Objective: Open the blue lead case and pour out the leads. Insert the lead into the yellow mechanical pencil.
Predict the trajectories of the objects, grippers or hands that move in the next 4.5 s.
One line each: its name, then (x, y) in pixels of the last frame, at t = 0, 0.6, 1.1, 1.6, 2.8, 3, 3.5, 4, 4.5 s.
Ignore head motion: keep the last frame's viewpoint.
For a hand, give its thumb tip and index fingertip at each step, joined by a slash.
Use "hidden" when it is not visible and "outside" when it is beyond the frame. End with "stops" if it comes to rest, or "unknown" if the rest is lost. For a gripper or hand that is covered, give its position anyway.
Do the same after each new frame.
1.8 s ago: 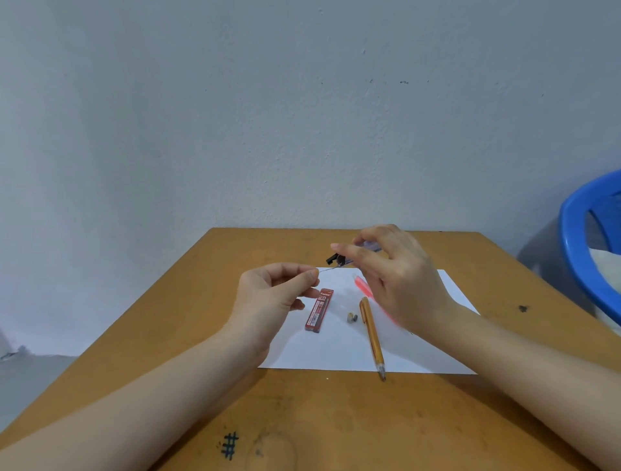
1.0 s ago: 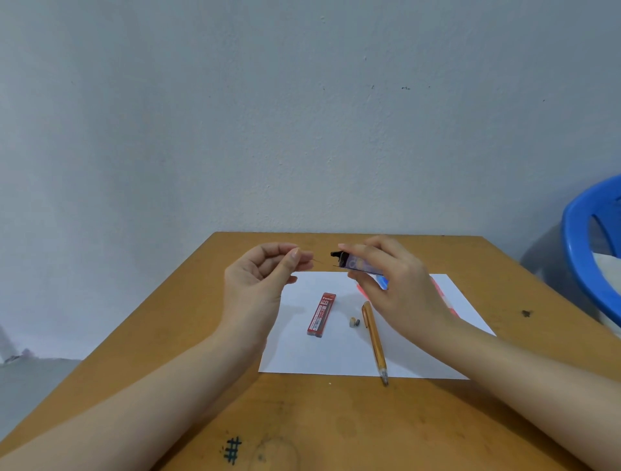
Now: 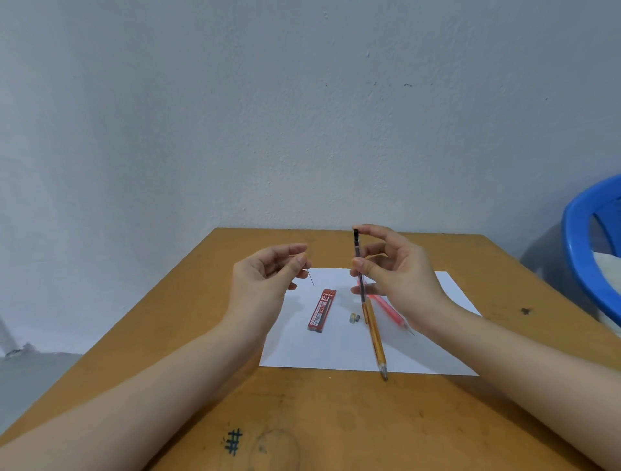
blue lead case: (359, 264) (351, 274) (339, 302) (336, 312) stops
thin pencil lead: (310, 276) (308, 276) (309, 278) (310, 277) (310, 276) (311, 277) (312, 276) (303, 257) (302, 254)
yellow mechanical pencil: (375, 338) (375, 338) (375, 338) (375, 338) (375, 338) (375, 337) (375, 312) (353, 287) (352, 289)
left hand: (302, 254)/(306, 245) (302, 254)/(304, 245) (302, 254)/(307, 247) (303, 254)/(308, 247) (303, 255)/(308, 247) (304, 255)/(307, 248) (304, 254)/(307, 246) (287, 240)/(291, 233) (284, 239)/(289, 231)
right hand: (353, 263)/(351, 228) (352, 262)/(353, 240) (341, 290)/(337, 267) (339, 292)/(336, 276) (350, 319)/(352, 272) (357, 329)/(356, 283) (355, 303)/(341, 274) (344, 284)/(326, 260) (340, 285)/(324, 262)

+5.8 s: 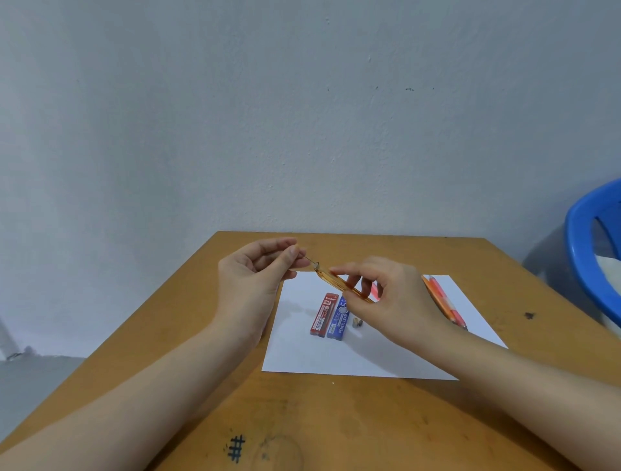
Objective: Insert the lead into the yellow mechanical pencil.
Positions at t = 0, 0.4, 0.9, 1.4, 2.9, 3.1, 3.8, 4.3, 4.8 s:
yellow mechanical pencil: (353, 291) (355, 291) (356, 291) (357, 291) (356, 293) (356, 294) (335, 291) (294, 258) (288, 269)
left hand: (295, 247)/(297, 240) (296, 248)/(297, 241) (306, 254)/(300, 245) (305, 255)/(299, 245) (306, 259)/(302, 248) (308, 261)/(305, 249) (320, 265)/(314, 243) (302, 249)/(308, 229) (309, 262)/(318, 246)
right hand: (344, 288)/(327, 266) (344, 287)/(327, 264) (345, 287)/(329, 264) (344, 288)/(330, 263) (342, 291)/(330, 267) (341, 292)/(330, 268) (332, 290)/(327, 260) (357, 300)/(343, 288) (356, 320)/(354, 317)

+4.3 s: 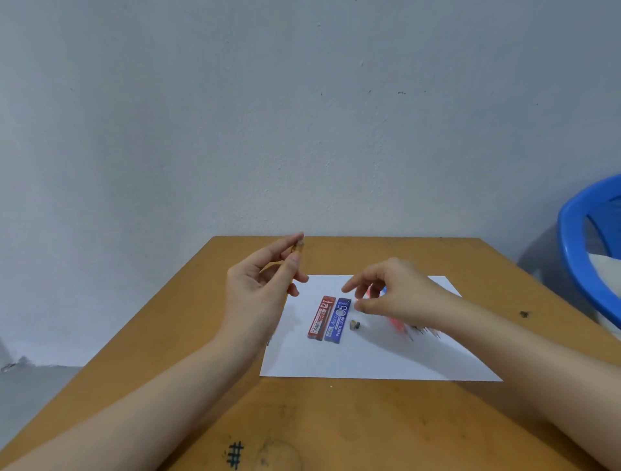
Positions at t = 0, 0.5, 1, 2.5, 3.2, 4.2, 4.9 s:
yellow mechanical pencil: (289, 262) (284, 273) (299, 285) (299, 295) (299, 296) (298, 297) (302, 300)
small eraser plug: (357, 325) (356, 326) (350, 289) (334, 279) (331, 280) (332, 282) hidden
translucent yellowish pencil cap: (352, 324) (352, 324) (352, 324) (352, 324) (352, 324) (344, 280) (338, 282)
left hand: (298, 253)/(303, 233) (305, 266)/(314, 249) (319, 281)/(327, 267) (325, 289)/(332, 276) (323, 288)/(330, 276) (323, 290)/(332, 279) (326, 292)/(333, 281)
right hand: (354, 302)/(339, 291) (353, 322)/(351, 320) (353, 283)/(348, 288) (341, 281)/(340, 277) (349, 283)/(340, 283) (341, 283)/(340, 276) (337, 288)/(334, 280)

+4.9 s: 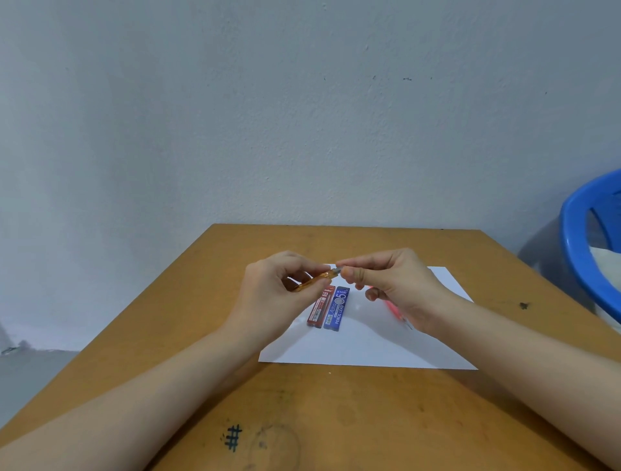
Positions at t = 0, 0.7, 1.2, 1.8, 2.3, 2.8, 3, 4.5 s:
yellow mechanical pencil: (302, 286) (307, 281) (336, 279) (381, 283) (392, 288) (391, 287) (390, 288) (392, 277)
translucent yellowish pencil cap: (339, 269) (345, 260) (363, 232) (391, 226) (413, 234) (411, 235) (412, 237) (369, 239)
left hand: (327, 280)/(334, 269) (317, 283)/(337, 262) (331, 288)/(340, 265) (347, 285)/(387, 340) (357, 282)/(411, 367) (351, 274)/(411, 366) (349, 272)/(409, 364) (336, 297)/(347, 296)
right hand: (338, 276)/(335, 267) (338, 269)/(338, 267) (354, 244)/(347, 249) (378, 228)/(381, 249) (398, 223)/(413, 258) (400, 224)/(410, 258) (399, 227)/(410, 259) (366, 257)/(368, 246)

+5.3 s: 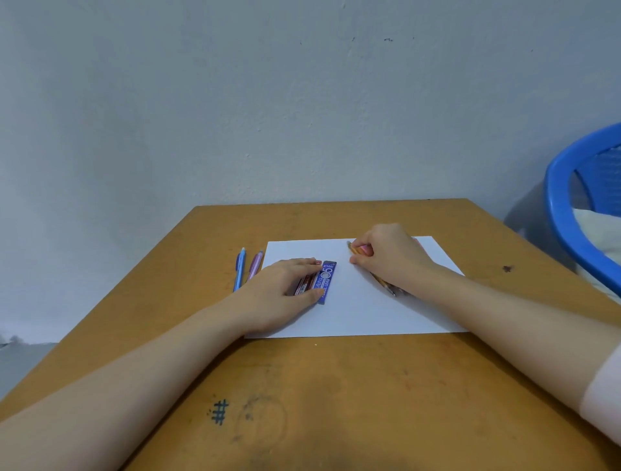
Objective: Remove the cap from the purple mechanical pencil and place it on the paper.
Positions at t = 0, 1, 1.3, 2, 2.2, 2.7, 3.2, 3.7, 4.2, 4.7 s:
purple mechanical pencil: (253, 270) (249, 270) (253, 272) (268, 259) (274, 255) (291, 254) (288, 257) (273, 251) (271, 253) (279, 254)
clear purple-pencil cap: (261, 253) (265, 251) (267, 250) (291, 215) (303, 212) (330, 228) (339, 226) (338, 274) (336, 284) (337, 282)
left hand: (321, 282)/(326, 254) (262, 249)/(257, 240) (266, 255)/(260, 244) (279, 236)/(278, 233) (287, 236)/(288, 231) (303, 251)/(309, 241) (301, 251)/(308, 241) (288, 236)/(291, 228) (280, 236)/(286, 231) (286, 241)/(291, 232)
right hand: (351, 251)/(359, 253) (293, 300)/(285, 259) (295, 301)/(287, 266) (301, 282)/(294, 249) (322, 248)/(314, 219) (336, 226)/(330, 220) (344, 221)/(338, 223) (341, 255)/(333, 260) (335, 274)/(332, 277) (331, 282)/(325, 273)

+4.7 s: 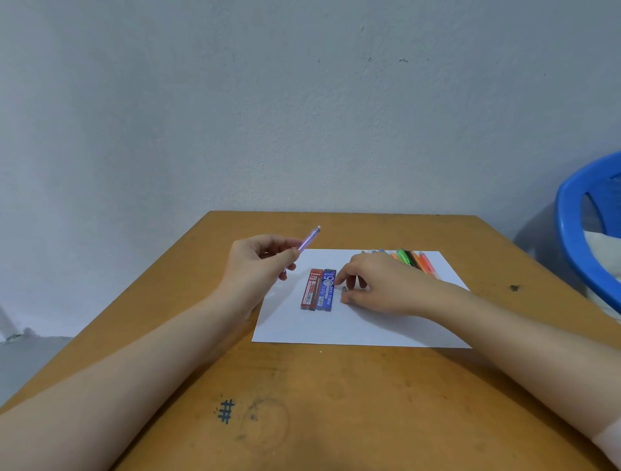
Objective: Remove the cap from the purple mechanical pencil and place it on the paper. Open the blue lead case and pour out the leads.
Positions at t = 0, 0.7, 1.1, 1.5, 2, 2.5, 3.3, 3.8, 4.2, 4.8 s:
blue lead case: (326, 290) (326, 290) (326, 290) (326, 290) (326, 290) (326, 290) (326, 282) (325, 266) (318, 258) (316, 249)
purple mechanical pencil: (290, 261) (322, 273) (344, 269) (365, 308) (356, 322) (363, 322) stops
left hand: (296, 249)/(301, 241) (324, 264)/(327, 249) (321, 264)/(327, 259) (300, 272)/(297, 247) (300, 280)/(292, 258) (300, 280)/(292, 258) (301, 279)/(293, 256) (302, 249)/(304, 238) (330, 265)/(329, 242) (309, 260)/(319, 240)
right hand: (338, 292)/(332, 283) (336, 241)/(339, 220) (345, 234)/(348, 217) (349, 278)/(346, 268) (350, 291)/(347, 281) (335, 259)/(335, 249) (313, 309)/(322, 252) (332, 248)/(344, 241) (338, 236)/(349, 245) (333, 255)/(336, 237)

